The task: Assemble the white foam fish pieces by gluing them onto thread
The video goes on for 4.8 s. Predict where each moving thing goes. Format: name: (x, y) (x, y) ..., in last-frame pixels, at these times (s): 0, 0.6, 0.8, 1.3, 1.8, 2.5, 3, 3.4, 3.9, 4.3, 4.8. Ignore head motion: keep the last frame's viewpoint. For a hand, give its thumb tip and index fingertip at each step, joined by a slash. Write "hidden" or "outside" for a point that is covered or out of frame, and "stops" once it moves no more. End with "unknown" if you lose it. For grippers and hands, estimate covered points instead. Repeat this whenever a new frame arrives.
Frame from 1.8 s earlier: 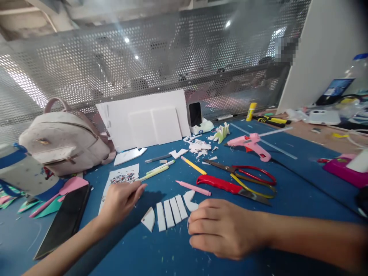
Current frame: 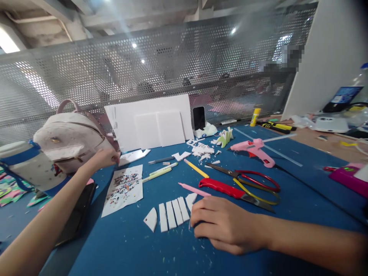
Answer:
thin thread: hidden (122, 160) (123, 159) (115, 148) (104, 135) (140, 125) (144, 127) (147, 128) (143, 130) (127, 147) (137, 137)
left hand: (121, 160)/(120, 156) (121, 168)/(122, 163) (124, 167)/(124, 162) (119, 153)/(118, 150) (107, 132)/(106, 131) (141, 120)/(140, 120) (139, 119)/(142, 123) (150, 131)/(150, 129) (138, 125)/(139, 126) (125, 119)/(128, 121) (119, 123)/(122, 123)
right hand: (207, 237)/(198, 237) (206, 239)/(198, 240) (207, 239)/(199, 240) (206, 237)/(197, 238) (207, 237)/(198, 240) (138, 127)/(142, 129) (143, 131)/(144, 129) (143, 130)/(144, 128) (144, 133)/(143, 131) (124, 166)/(125, 166) (144, 140)/(144, 142)

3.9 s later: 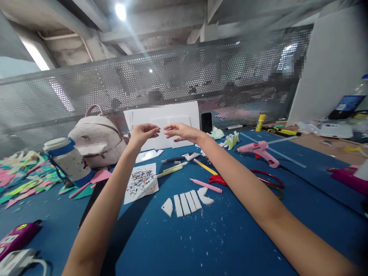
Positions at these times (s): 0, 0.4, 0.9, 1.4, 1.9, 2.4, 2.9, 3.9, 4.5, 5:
thin thread: (162, 130) (149, 144) (156, 137) (160, 140) (166, 137) (170, 135) (177, 135) (179, 139) (174, 145) (168, 143)
left hand: (158, 126)/(158, 127) (147, 121)/(149, 123) (141, 125)/(142, 125) (140, 133)/(142, 134) (145, 140)/(146, 142) (152, 128)/(152, 129) (179, 134)/(176, 135) (177, 137)/(175, 138) (170, 140)/(167, 142) (169, 141)/(168, 143)
right hand: (164, 132)/(161, 131) (147, 159)/(147, 160) (164, 138)/(162, 140) (176, 137)/(175, 141) (187, 126)/(187, 132) (188, 126)/(190, 129) (176, 138)/(177, 135) (203, 153)/(193, 148) (177, 147)/(177, 149) (167, 147)/(166, 151)

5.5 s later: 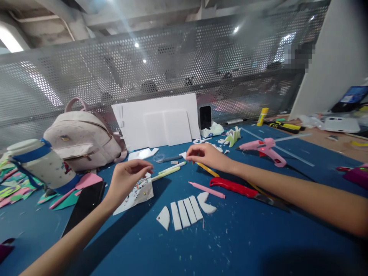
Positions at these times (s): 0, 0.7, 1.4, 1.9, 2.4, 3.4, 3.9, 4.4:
thin thread: (170, 163) (181, 195) (177, 171) (178, 160) (174, 160) (163, 148) (161, 150) (162, 151)
scissors with red and yellow handles: (253, 186) (253, 186) (253, 186) (253, 186) (251, 179) (233, 175) (197, 174) hidden
left hand: (153, 166)/(152, 167) (151, 204)/(157, 205) (157, 180)/(164, 175) (179, 159)/(176, 162) (173, 157)/(170, 160) (159, 145)/(159, 147) (159, 144)/(161, 148) (161, 145)/(164, 149)
right hand: (185, 158)/(187, 160) (207, 187)/(206, 189) (196, 172)/(197, 175) (184, 159)/(181, 156) (258, 183)/(263, 181) (223, 159)/(230, 184) (186, 158)/(200, 187) unknown

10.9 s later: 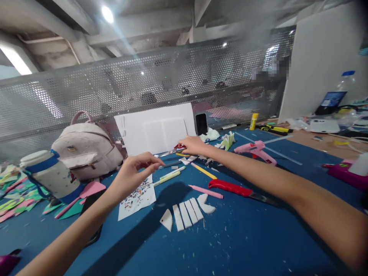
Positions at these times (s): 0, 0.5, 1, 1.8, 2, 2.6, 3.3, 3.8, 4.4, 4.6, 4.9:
thin thread: (164, 165) (162, 176) (164, 173) (178, 166) (179, 155) (185, 156) (176, 159) (168, 160) stops
pink pen: (206, 191) (206, 191) (206, 191) (206, 154) (202, 164) (200, 166) (200, 164) (190, 163) (192, 165) stops
left hand: (161, 164)/(164, 166) (161, 176)/(159, 180) (163, 172)/(161, 174) (181, 164)/(179, 163) (180, 157)/(179, 157) (182, 153)/(184, 155) (172, 155)/(175, 159) (163, 156)/(167, 159) stops
right hand: (182, 152)/(181, 146) (174, 165)/(171, 160) (191, 178)/(192, 174) (205, 156)/(210, 160) (200, 162)/(206, 167) (199, 167)/(206, 172) (198, 170)/(198, 164) (186, 170)/(184, 165) (187, 172)/(185, 167) (187, 172)/(186, 167) (186, 174)/(185, 170)

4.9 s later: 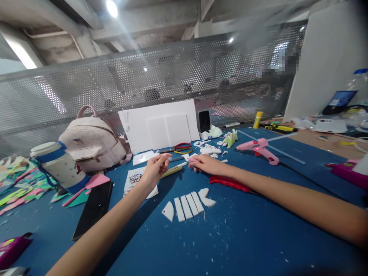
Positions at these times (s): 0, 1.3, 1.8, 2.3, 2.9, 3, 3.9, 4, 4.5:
thin thread: (171, 156) (181, 160) (184, 163) (182, 161) (178, 159) (178, 158) (184, 163) (184, 163) (181, 170)
pink pen: (193, 161) (192, 164) (194, 165) (197, 160) (201, 167) (201, 167) (198, 166) (199, 166) (198, 170)
yellow pencil: hidden hidden hidden (203, 165) (196, 162) (196, 162) (193, 164) (192, 164) (191, 171)
left hand: (167, 152)/(170, 156) (177, 158)/(179, 160) (183, 162)/(184, 161) (179, 160)/(180, 159) (176, 157)/(177, 157) (175, 157)/(177, 157) (181, 160)/(183, 162) (182, 161)/(184, 164) (184, 174)/(181, 176)
right hand: (188, 169)/(187, 165) (187, 171)/(188, 168) (189, 170)/(189, 168) (192, 163)/(183, 158) (189, 168)/(186, 167) (189, 169)/(186, 168) (188, 169)/(187, 170) (188, 170)/(187, 172) (191, 176)/(196, 182)

